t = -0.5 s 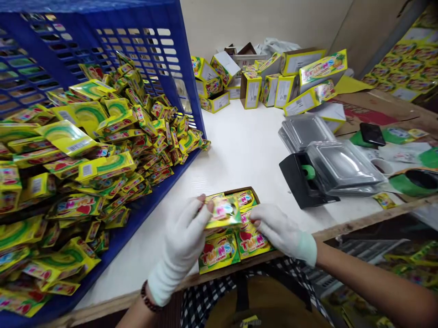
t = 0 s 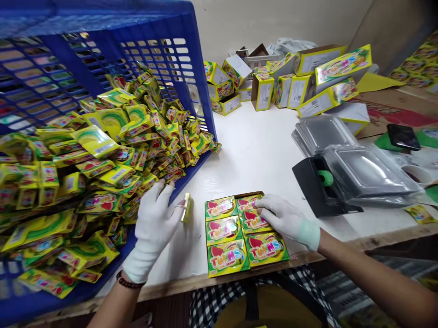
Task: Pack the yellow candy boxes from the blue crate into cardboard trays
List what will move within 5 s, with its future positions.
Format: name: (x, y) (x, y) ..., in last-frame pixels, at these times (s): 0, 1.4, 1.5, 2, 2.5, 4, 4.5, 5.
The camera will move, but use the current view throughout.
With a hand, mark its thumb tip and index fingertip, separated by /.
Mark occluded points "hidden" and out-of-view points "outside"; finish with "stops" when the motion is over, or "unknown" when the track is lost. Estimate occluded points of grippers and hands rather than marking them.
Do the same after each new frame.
clear plastic lid: (368, 172) (368, 172) (368, 172) (368, 172) (368, 172) (375, 158) stops
yellow candy box: (186, 209) (220, 207) stops
yellow candy box: hidden (251, 174) (247, 188) (249, 201) (248, 201) (251, 198) stops
left hand: (184, 203)/(181, 186) (235, 181)/(235, 172) (230, 183)/(230, 173) (241, 203)/(242, 189) (243, 203)/(241, 189) unknown
right hand: (261, 210)/(255, 210) (251, 190)/(243, 181) (255, 195)/(245, 182) (256, 198)/(249, 194) (252, 203)/(245, 192) (358, 160)/(355, 158) (356, 162)/(356, 157) (358, 155)/(359, 153)

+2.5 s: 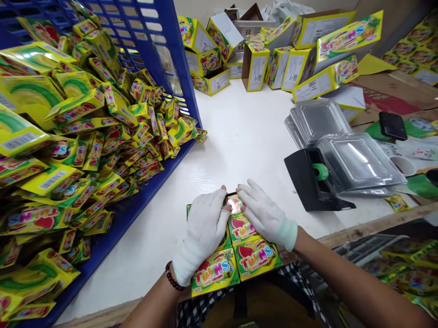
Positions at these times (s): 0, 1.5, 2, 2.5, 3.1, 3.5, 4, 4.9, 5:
clear plastic lid: (358, 160) (377, 155) (381, 156) (386, 161) (220, 213) (230, 240) (233, 243) (234, 237) (234, 237)
right hand: (242, 206)/(233, 193) (359, 156)/(353, 153) (359, 159)/(357, 153) (366, 153)/(366, 150) (242, 181)/(241, 178) (251, 192)/(247, 193) (274, 244)/(259, 210) (362, 206)/(351, 200) (354, 197)/(345, 196)

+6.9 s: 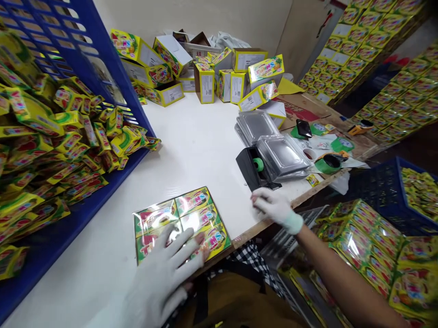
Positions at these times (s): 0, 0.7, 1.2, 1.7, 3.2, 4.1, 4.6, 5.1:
cardboard tray filled with candy boxes: (181, 230) (197, 190) (195, 189) (194, 190) (192, 187) (200, 189) (204, 187) (204, 186)
clear plastic lid: (181, 228) (197, 188) (195, 188) (194, 189) (192, 185) (200, 188) (203, 186) (204, 184)
left hand: (193, 275)/(208, 258) (207, 222)/(213, 211) (199, 225)/(210, 217) (199, 225)/(209, 217) (173, 194)/(168, 191) (179, 226)/(181, 216) (184, 226)/(187, 221) (197, 224)/(200, 224)
right hand: (253, 199)/(253, 198) (283, 192)/(283, 196) (276, 194)/(279, 196) (278, 194)/(281, 198) unknown

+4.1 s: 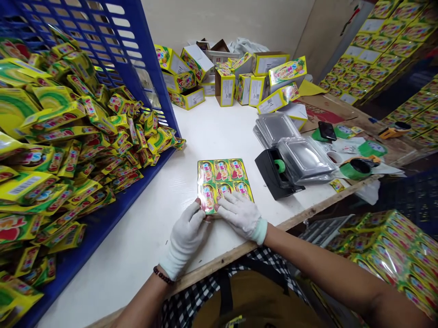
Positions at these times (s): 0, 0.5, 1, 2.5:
left hand: (206, 218)/(209, 209) (210, 219)/(213, 213) (223, 217)/(226, 217) (220, 217)/(224, 219)
right hand: (224, 215)/(215, 209) (299, 175)/(295, 179) (306, 193)/(307, 197) (283, 209)/(284, 214)

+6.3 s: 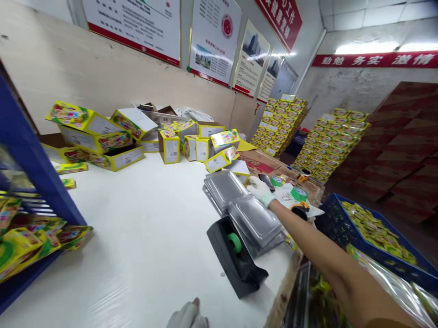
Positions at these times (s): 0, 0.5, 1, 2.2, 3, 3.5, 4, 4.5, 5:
yellow cardboard tray with brown interior: (225, 140) (200, 155) (155, 180) outside outside outside stops
yellow candy box: hidden hidden hidden hidden outside (66, 308) (71, 322) outside outside

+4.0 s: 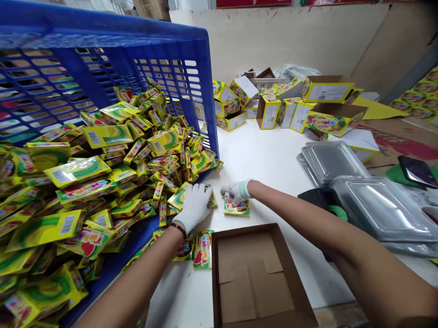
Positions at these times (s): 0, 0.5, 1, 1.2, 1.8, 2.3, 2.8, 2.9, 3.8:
yellow candy box: (235, 190) (233, 197) (233, 229) (250, 295) (238, 310) stops
yellow candy box: (203, 250) (203, 250) (203, 250) (206, 250) (193, 252) (241, 264) (235, 271) (233, 273) (232, 274)
yellow candy box: hidden hidden hidden hidden hidden (182, 256) (186, 249) (186, 252) (227, 247)
left hand: (210, 205)/(213, 194) (215, 197)/(224, 191) (229, 230)/(233, 214) (205, 254)/(209, 230) (198, 275)/(187, 231) (183, 260)/(185, 243) (177, 258)/(189, 241) (178, 263)/(188, 242) (188, 276)/(188, 249)

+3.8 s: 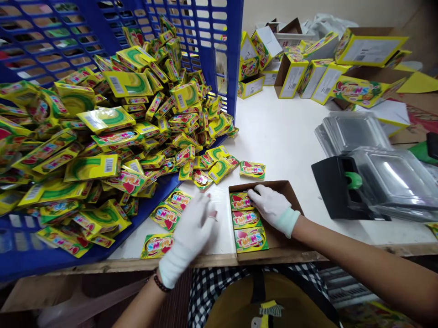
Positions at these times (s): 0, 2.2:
yellow candy box: (179, 200) (279, 236)
yellow candy box: (158, 245) (167, 244)
left hand: (213, 213)/(211, 194) (162, 243)/(167, 231)
right hand: (252, 201)/(248, 194) (268, 233)/(269, 232)

